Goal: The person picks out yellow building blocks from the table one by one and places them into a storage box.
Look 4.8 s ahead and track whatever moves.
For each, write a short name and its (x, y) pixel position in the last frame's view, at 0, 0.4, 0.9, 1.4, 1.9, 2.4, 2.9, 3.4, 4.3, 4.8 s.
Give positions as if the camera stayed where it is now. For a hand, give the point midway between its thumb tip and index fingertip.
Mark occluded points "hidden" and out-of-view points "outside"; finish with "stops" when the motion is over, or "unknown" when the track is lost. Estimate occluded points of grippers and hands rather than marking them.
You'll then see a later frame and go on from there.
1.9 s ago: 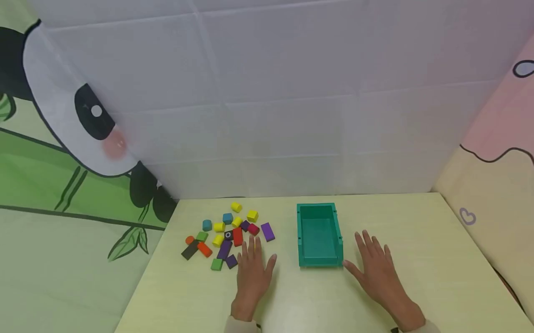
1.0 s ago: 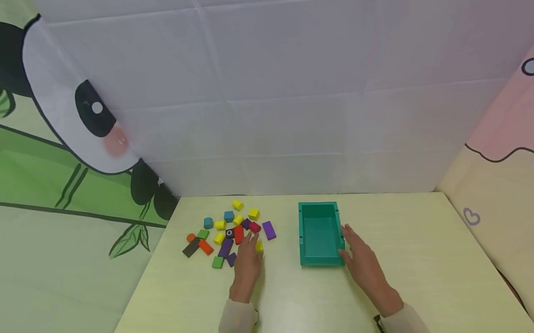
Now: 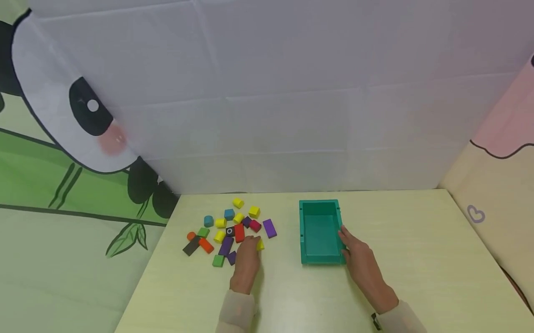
yellow cylinder block: (259, 244) (260, 244) (262, 246) (266, 243) (274, 240) (282, 238) (292, 235) (305, 234) (321, 237) (323, 243)
left hand: (250, 242) (251, 242) (253, 242) (257, 240) (266, 238) (275, 236) (284, 233) (296, 232) (310, 235) (314, 241)

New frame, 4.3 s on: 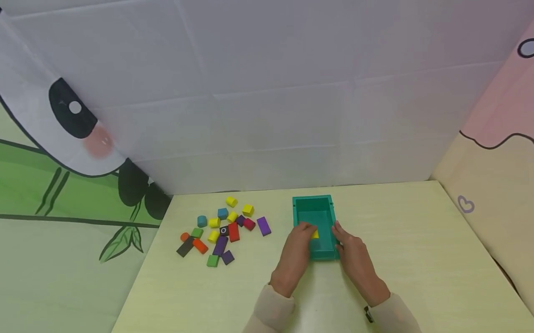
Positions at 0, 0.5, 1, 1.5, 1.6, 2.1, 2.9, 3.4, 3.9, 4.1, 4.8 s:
left hand: (304, 232) (308, 237) (307, 242) (307, 243) (307, 243) (307, 241) (309, 239) (309, 238) (309, 237) (310, 237) (314, 233)

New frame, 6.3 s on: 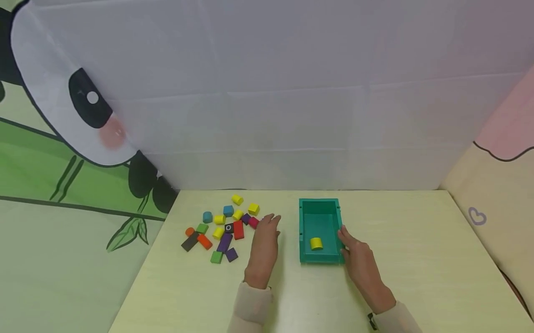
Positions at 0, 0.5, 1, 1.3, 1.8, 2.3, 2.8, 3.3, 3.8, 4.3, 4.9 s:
yellow cylinder block: (219, 232) (219, 232) (219, 232) (219, 232) (219, 232) (219, 232) (220, 230) (221, 230) (221, 230) (220, 230) (228, 225)
left hand: (273, 224) (254, 226) (240, 227) (229, 227) (218, 228) (213, 229) (214, 229) (214, 229) (214, 229) (213, 228) (221, 226)

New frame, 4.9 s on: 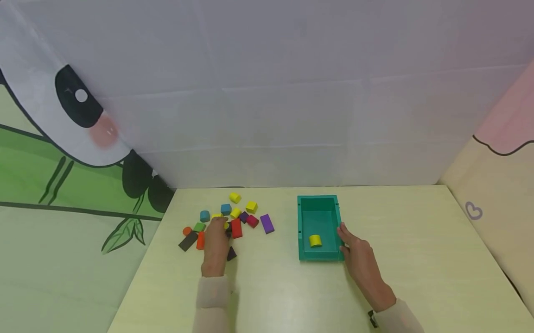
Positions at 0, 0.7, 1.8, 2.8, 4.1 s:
yellow cylinder block: (225, 225) (241, 223) hidden (283, 221) (308, 224)
left hand: (218, 225) (234, 221) (257, 221) (276, 221) (297, 223)

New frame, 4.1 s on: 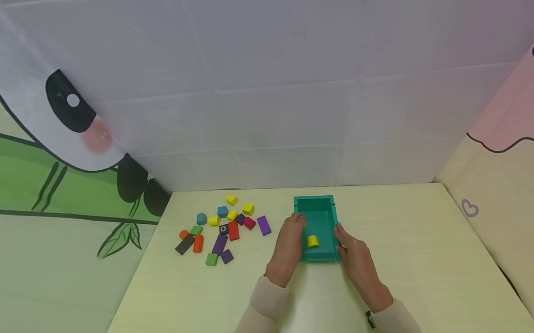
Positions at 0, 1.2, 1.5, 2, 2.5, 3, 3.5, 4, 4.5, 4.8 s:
yellow cylinder block: (305, 225) hidden hidden hidden hidden hidden hidden hidden hidden (329, 245)
left hand: (294, 224) (313, 232) (315, 234) (317, 237) (319, 240) (321, 240) (321, 240) (321, 239) stops

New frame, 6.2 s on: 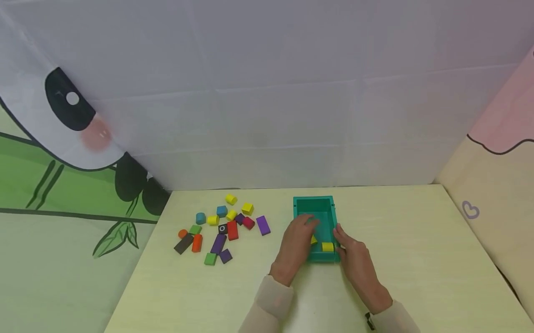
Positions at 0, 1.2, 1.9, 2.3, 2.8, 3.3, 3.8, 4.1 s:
left hand: (308, 225) (267, 215) (248, 209) stops

